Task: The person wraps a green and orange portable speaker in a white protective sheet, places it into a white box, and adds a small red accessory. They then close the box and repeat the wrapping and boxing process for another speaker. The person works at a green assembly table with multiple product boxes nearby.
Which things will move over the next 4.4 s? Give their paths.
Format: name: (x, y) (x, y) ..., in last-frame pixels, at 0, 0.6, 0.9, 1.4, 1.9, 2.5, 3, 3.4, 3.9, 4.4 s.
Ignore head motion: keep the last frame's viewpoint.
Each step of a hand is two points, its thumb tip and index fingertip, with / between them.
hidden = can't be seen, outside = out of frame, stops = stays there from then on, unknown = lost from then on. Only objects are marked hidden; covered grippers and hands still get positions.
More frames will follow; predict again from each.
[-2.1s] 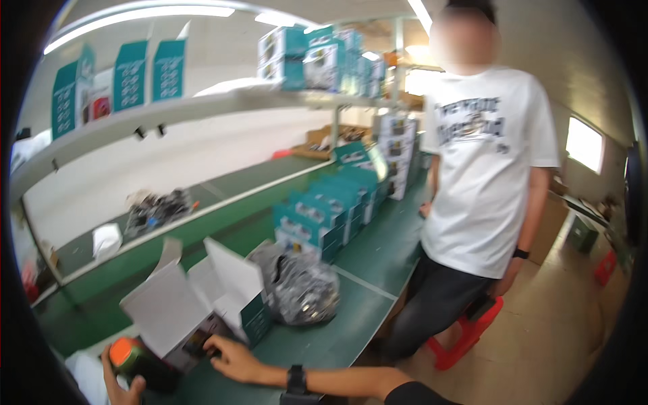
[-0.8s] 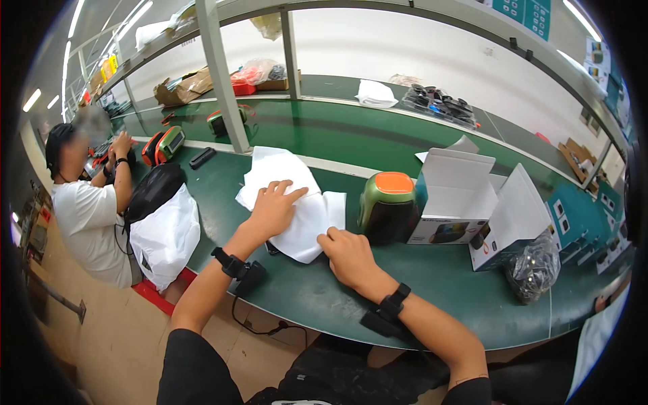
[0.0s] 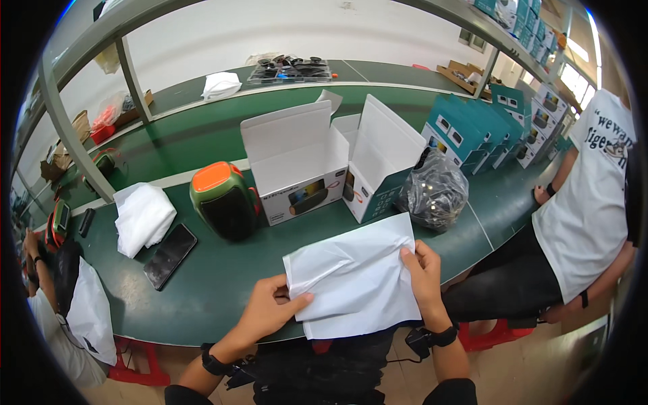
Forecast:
green and orange portable speaker: (224, 201) (224, 201) (224, 201) (224, 201) (224, 201) (224, 201) (224, 201) (224, 201) (247, 242) (234, 234)
white protective bag: (354, 277) (340, 293) (347, 305) (338, 344) (253, 313) (234, 249) (254, 247) (266, 232) (258, 237) (240, 225)
left hand: (312, 295)/(310, 281) (345, 301)/(314, 294) (342, 307)/(321, 294) (356, 348)/(350, 299) (218, 242)/(226, 250) (211, 188)/(208, 202) (213, 199)/(215, 207) (237, 228)/(231, 226) (261, 271)/(240, 211) (217, 224)/(229, 211)
right hand: (400, 251)/(399, 252) (353, 300)/(345, 269) (372, 289)/(363, 284) (353, 326)/(368, 324) (294, 271)/(295, 268) (245, 194)/(254, 202) (272, 201)/(277, 215) (293, 221)/(295, 223) (266, 280)/(269, 242) (347, 254)/(355, 244)

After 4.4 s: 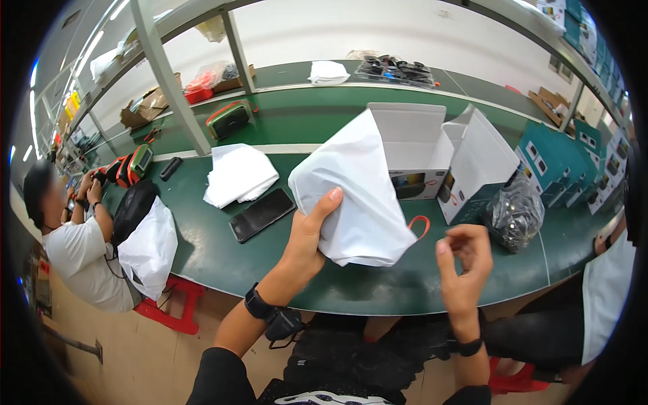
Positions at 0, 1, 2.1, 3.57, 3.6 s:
green and orange portable speaker: (349, 202) (427, 257) (413, 173) hidden hidden
white protective bag: (351, 197) (423, 257) (420, 169) (411, 233) (411, 233)
white and teal product box: (413, 157) (413, 157) (389, 224) (402, 191) (402, 191)
left hand: (336, 190)/(340, 184) (414, 246)/(384, 228) (353, 168)/(364, 172) (406, 234)/(414, 217) (405, 234)/(414, 216)
right hand: (441, 243)/(450, 236) (432, 278)/(417, 246) (427, 222)/(442, 156) (484, 201)/(487, 194) (484, 202)/(487, 195)

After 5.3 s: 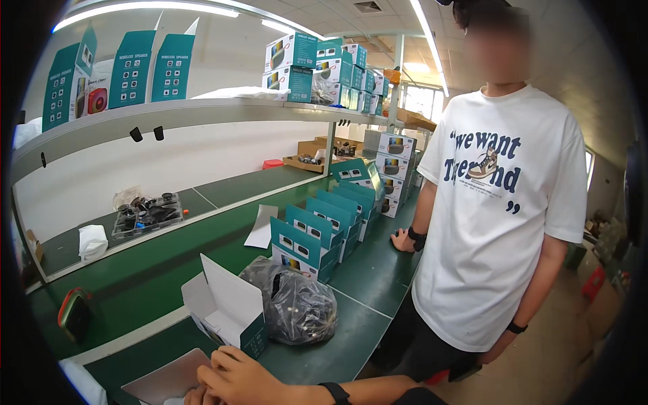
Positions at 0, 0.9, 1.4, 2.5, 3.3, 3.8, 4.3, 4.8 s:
white protective bag: hidden hidden outside outside outside (184, 404) outside (259, 390)
white and teal product box: (174, 385) (174, 385) (174, 385) (174, 385) (174, 385) (174, 385) (188, 400) (261, 386)
left hand: outside/(230, 402) outside/(224, 395) outside/(234, 394) outside/(228, 386) outside/(235, 393) outside/(244, 392) outside outside
right hand: (217, 397)/(208, 385) outside/(227, 396) (244, 403)/(234, 393) outside/(254, 399) (250, 395)/(238, 384) (260, 393)/(232, 383) (246, 386)/(216, 374) outside/(283, 350)

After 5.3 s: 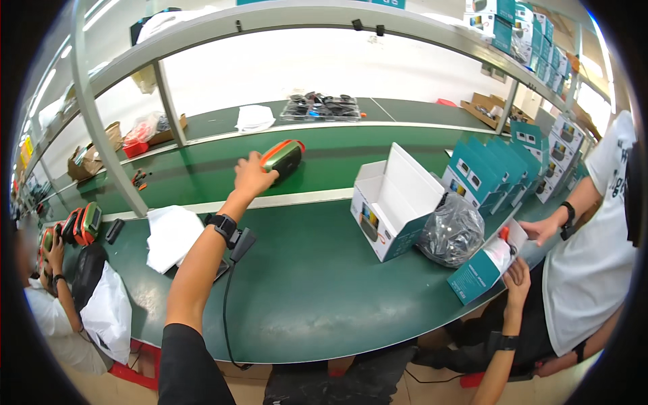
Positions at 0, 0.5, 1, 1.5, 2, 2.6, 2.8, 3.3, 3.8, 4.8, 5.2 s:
white and teal product box: (488, 265) (495, 256) (513, 228) hidden hidden hidden hidden hidden hidden hidden hidden
green and orange portable speaker: (281, 160) (286, 161) (300, 238) (279, 261) (281, 262) (284, 263) (283, 263) (274, 262) (263, 260) stops
white protective bag: (174, 235) (174, 235) (174, 235) (174, 235) (180, 234) (176, 232) (184, 231) (304, 268) (317, 233) (252, 241) (262, 208)
left hand: (274, 175)/(258, 154) (285, 175)/(267, 164) (296, 262)/(281, 227) (238, 265)/(235, 251) (175, 238)/(172, 235) (157, 201)/(152, 198) (164, 195)/(160, 194) (304, 231)/(300, 215) (274, 205)/(274, 188) (272, 182)/(274, 199) (210, 206)/(207, 196)
right hand: (504, 275)/(517, 258) (480, 286)/(505, 274) (382, 300)/(384, 269) (311, 281)/(320, 224) (310, 279)/(319, 227) (311, 280)/(320, 228) (317, 270)/(322, 227) (334, 266)/(334, 251) (382, 221)/(362, 221) (265, 235)/(267, 202) (345, 174)/(333, 164)

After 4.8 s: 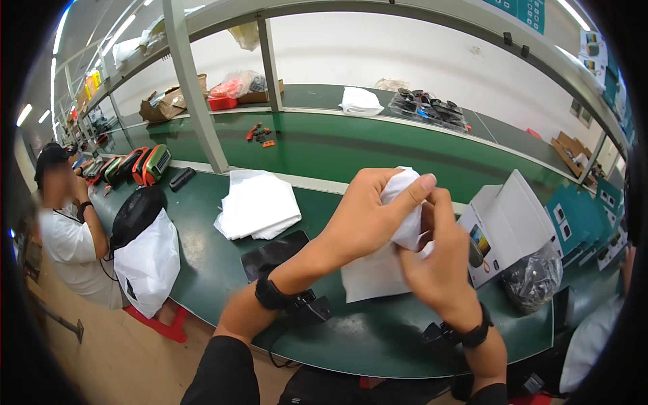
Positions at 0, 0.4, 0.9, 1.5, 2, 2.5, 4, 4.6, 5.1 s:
green and orange portable speaker: (399, 268) (399, 268) (399, 268) (406, 275) (417, 265) (427, 251) (493, 236) (413, 246) (415, 253)
white protective bag: (390, 243) (405, 207) (390, 219) (360, 226) (356, 181) (373, 260) (374, 180) (371, 198) (386, 208)
left hand: (437, 184)/(424, 202) (334, 185)/(334, 174) (376, 202)/(388, 183) (351, 194)/(350, 187) (319, 139)/(326, 133) (401, 199)/(414, 200) (334, 127)/(341, 118) (345, 144)/(351, 136) (363, 152)/(369, 146)
right hand: (397, 238)/(413, 202) (490, 195)/(485, 182) (425, 224)/(418, 214) (409, 305)/(424, 253) (415, 296)/(434, 244) (433, 299)/(435, 243) (493, 256)/(481, 231) (401, 282)/(427, 237) (407, 290)/(439, 249)

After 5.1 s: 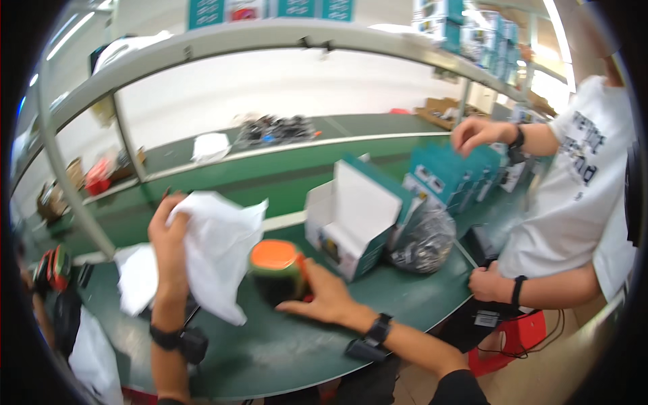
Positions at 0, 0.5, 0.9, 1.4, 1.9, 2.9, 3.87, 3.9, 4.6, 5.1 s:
green and orange portable speaker: (278, 272) (276, 257) (276, 257) (276, 257) (276, 257) (276, 257) (281, 276) (280, 276) (299, 275) (325, 329)
white protective bag: (220, 248) (235, 283) (282, 296) (236, 308) (229, 334) (278, 272) (277, 277) (276, 277) (291, 265) (315, 331)
left hand: (184, 210)/(189, 203) (216, 280)/(198, 234) (270, 340)/(281, 306) (233, 271)/(221, 272) (177, 303)/(168, 285) (262, 233)/(260, 240) (286, 260)/(282, 235) (282, 253)/(280, 238) (267, 225)/(282, 228) (328, 285)/(332, 276)
right hand: (281, 307)/(297, 261) (327, 320)/(318, 304) (312, 353)/(297, 344) (359, 337)/(344, 330) outside/(283, 380) (322, 246)/(335, 245) (311, 286)/(310, 271) (315, 284)/(314, 274) (322, 287)/(322, 281) (395, 308)/(365, 296)

